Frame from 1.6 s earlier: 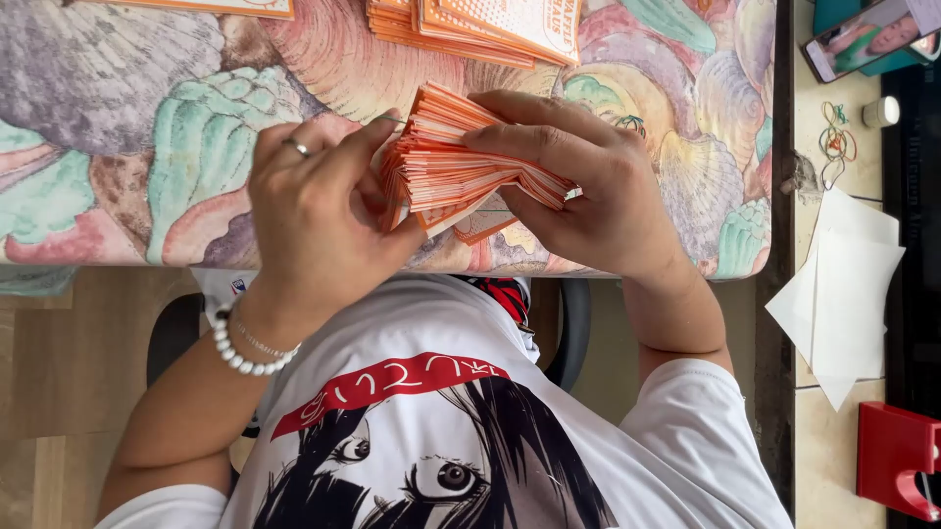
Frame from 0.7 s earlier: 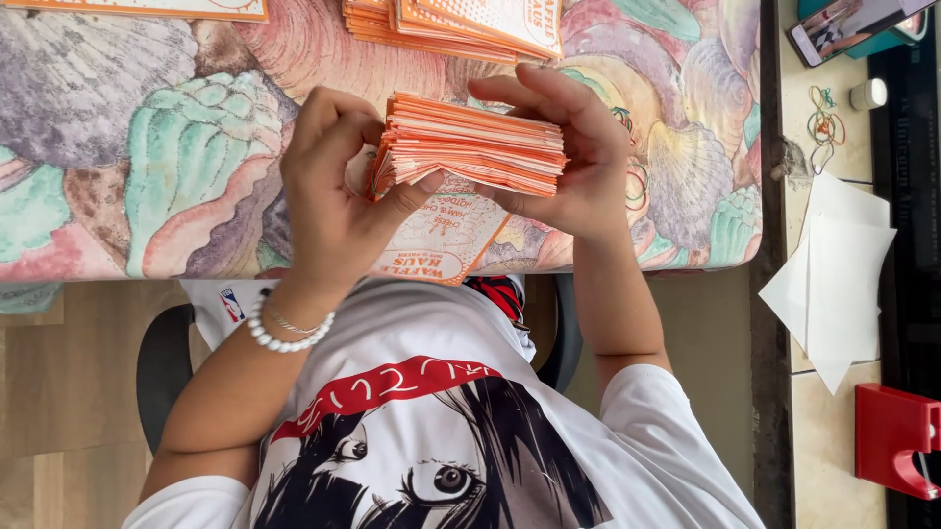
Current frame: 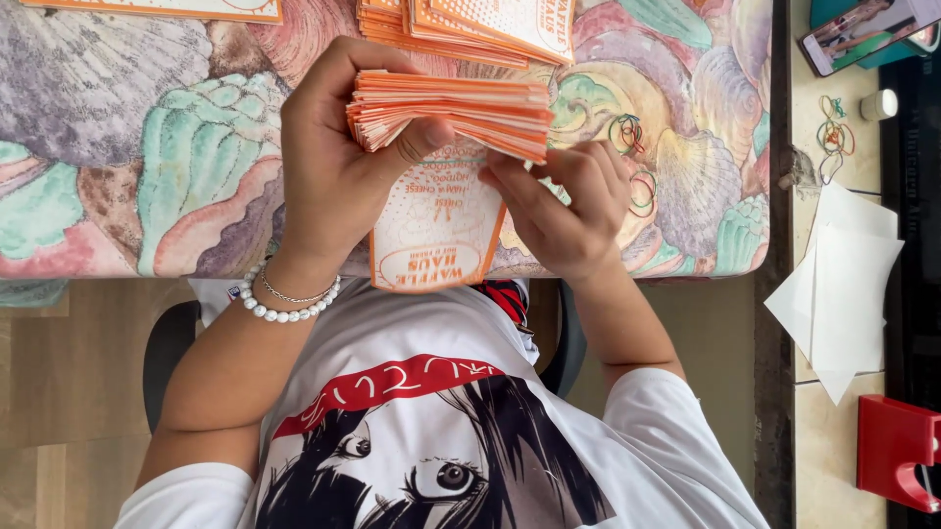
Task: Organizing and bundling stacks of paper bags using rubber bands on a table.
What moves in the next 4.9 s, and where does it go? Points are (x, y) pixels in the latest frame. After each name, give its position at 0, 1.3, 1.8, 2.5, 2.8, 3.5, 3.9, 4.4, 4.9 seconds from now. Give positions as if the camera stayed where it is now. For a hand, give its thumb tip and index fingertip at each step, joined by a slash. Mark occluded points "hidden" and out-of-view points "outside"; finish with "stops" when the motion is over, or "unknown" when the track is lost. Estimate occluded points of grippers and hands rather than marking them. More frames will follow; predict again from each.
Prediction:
rubber-banded bundle of orange paper bags: (445, 147) (419, 122) (461, 118) (430, 107) (426, 96) (421, 106) (440, 97) (440, 90) (442, 68)
left hand: (447, 121)/(411, 78) (404, 150)/(358, 27) (393, 199)/(372, 142) (389, 171)/(329, 50) (411, 176)/(386, 106) (384, 154)/(315, 73) (445, 152)/(378, 39) (358, 120)/(411, 51) (493, 161)/outside
right hand: (490, 167)/(495, 160) (413, 158)/(443, 64) (511, 122)/(511, 77) (483, 77)/(486, 83) (492, 60)/(500, 92) (474, 119)/(487, 79) (445, 136)/(457, 141) (477, 100)/outside (501, 124)/outside

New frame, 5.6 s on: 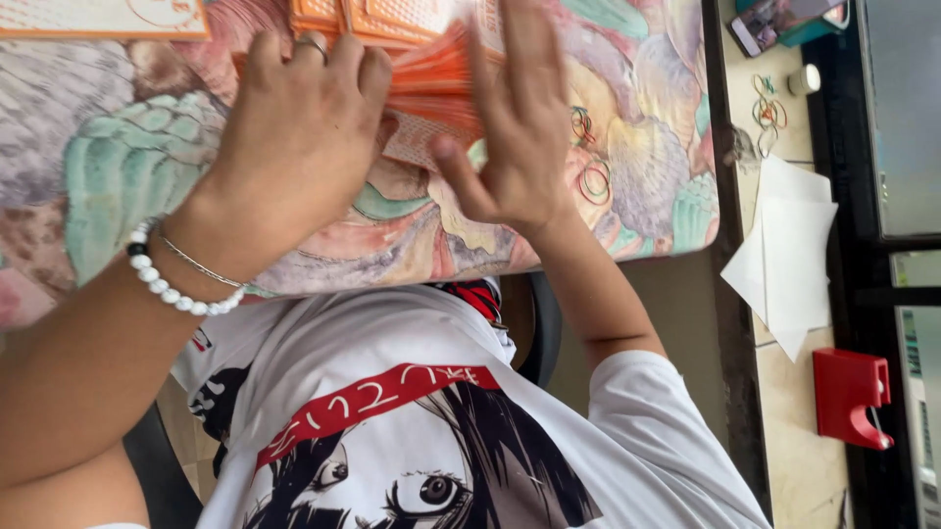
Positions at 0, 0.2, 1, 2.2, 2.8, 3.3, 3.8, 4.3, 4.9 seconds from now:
rubber-banded bundle of orange paper bags: (419, 91) (388, 99) (384, 121) (391, 135) (398, 152) (409, 212) (351, 217) (364, 219) (456, 146)
left hand: (378, 110)/(365, 67) (357, 127)/(355, 58) (251, 62)/(280, 35) (262, 58)/(304, 69) (358, 261)/(278, 51) (344, 197)/(311, 112) (274, 195)/(263, 120) (279, 196)/(290, 158) (363, 73)/(359, 37)
right hand: (438, 143)/(467, 26) (409, 111)/(398, 47) (540, 96)/(466, 26) (513, 86)/(492, 36) (455, 153)/(454, 121) (469, 163)/(466, 155) outside outside (579, 121)/(534, 10)

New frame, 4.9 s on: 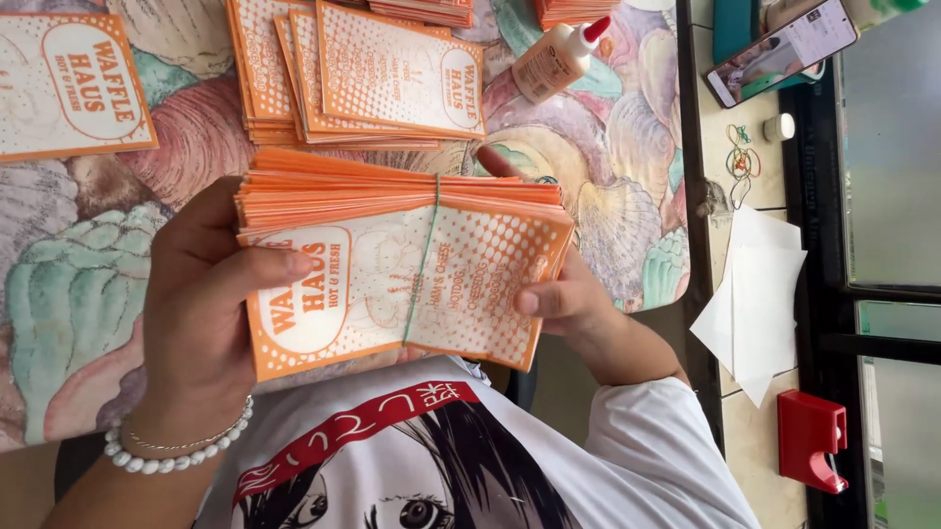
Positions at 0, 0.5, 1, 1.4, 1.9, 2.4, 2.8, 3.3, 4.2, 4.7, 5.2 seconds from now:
rubber-banded bundle of orange paper bags: (412, 272) (490, 191) outside outside outside (629, 10) stops
loose stack of orange paper bags: (370, 73) (370, 73) (370, 73) (370, 73) (370, 73) (370, 73) (381, 83) (367, 82) (367, 119) (356, 87) (337, 87)
flat Waffle Haus paper bag: (62, 88) (62, 88) (62, 88) (62, 88) (62, 88) (62, 88) (54, 98) (68, 86) (374, 136) hidden hidden
left hand: (301, 266)/(299, 218) (282, 264)/(287, 143) (159, 277)/(156, 207) (162, 286)/(147, 218) (165, 296)/(139, 225) (103, 267)/(45, 216) (5, 90)/outside (71, 69)/(22, 60) (327, 104)/(289, 64) (271, 85)/(224, 95) (262, 118)/(198, 132)
right hand: (521, 297)/(486, 148) (626, 172)/(608, 109) outside outside outside/(612, 2) (633, 79)/(631, 69) (412, 138)/(453, 91) (416, 112)/(457, 54) (455, 82)/(442, 37) (419, 114)/(425, 64) (410, 107)/(413, 83)

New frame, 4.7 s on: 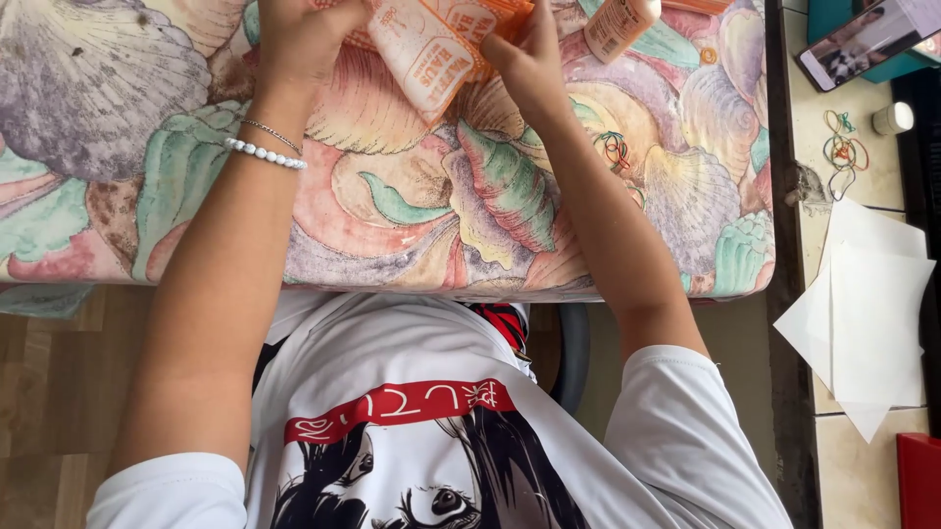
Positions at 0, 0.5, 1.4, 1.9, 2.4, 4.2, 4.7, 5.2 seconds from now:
loose stack of orange paper bags: (438, 37) (420, 32) (432, 36) (406, 27) (445, 49) (454, 1) stops
left hand: (367, 5)/outside (355, 30)/(304, 24) unknown
right hand: (490, 46)/outside (482, 38)/(487, 10) (479, 42)/(496, 48) (407, 11)/(428, 4) outside (440, 65)/(434, 12) (433, 64)/outside (409, 159)/(387, 58)

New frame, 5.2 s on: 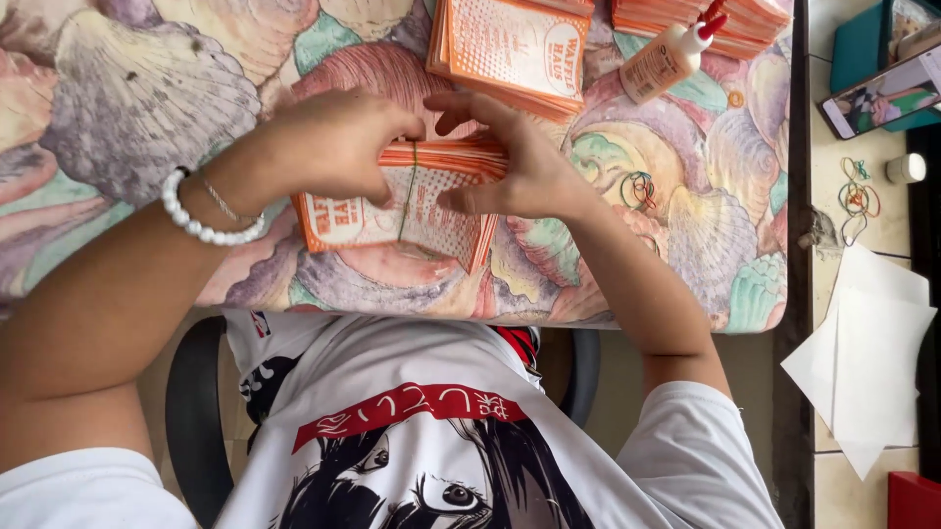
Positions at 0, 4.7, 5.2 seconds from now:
rubber-banded bundle of orange paper bags: (400, 203) (323, 79) (327, 83)
right hand: (448, 201)/(432, 101) (385, 48)/(397, 0) (385, 73)/(392, 13)

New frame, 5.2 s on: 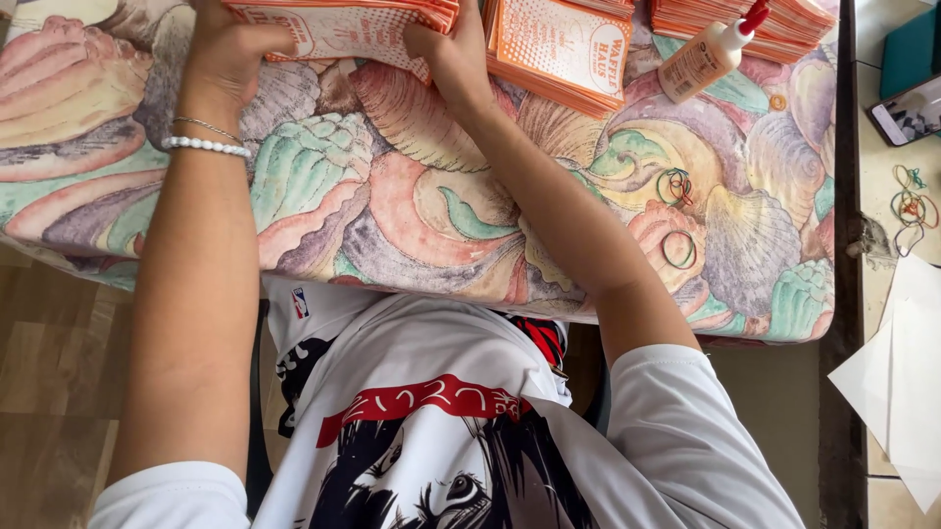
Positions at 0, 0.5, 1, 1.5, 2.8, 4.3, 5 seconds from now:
loose stack of orange paper bags: (559, 50) (559, 50) (559, 50) (559, 50) (546, 144) (572, 99) (495, 217)
rubber-banded bundle of orange paper bags: (350, 29) (354, 27) (326, 27) (357, 35) (303, 98) stops
left hand: (295, 45)/(265, 16) (305, 25)/(272, 15) (317, 9)/outside (327, 94)/(296, 77) (516, 143)/(518, 96) (476, 197)/(449, 141) (481, 211)/(460, 198)
right hand: (409, 43)/outside (403, 40)/outside (392, 12)/outside (545, 98)/outside (564, 133)/(619, 40) (580, 62)/(602, 64) (518, 241)/(499, 184)

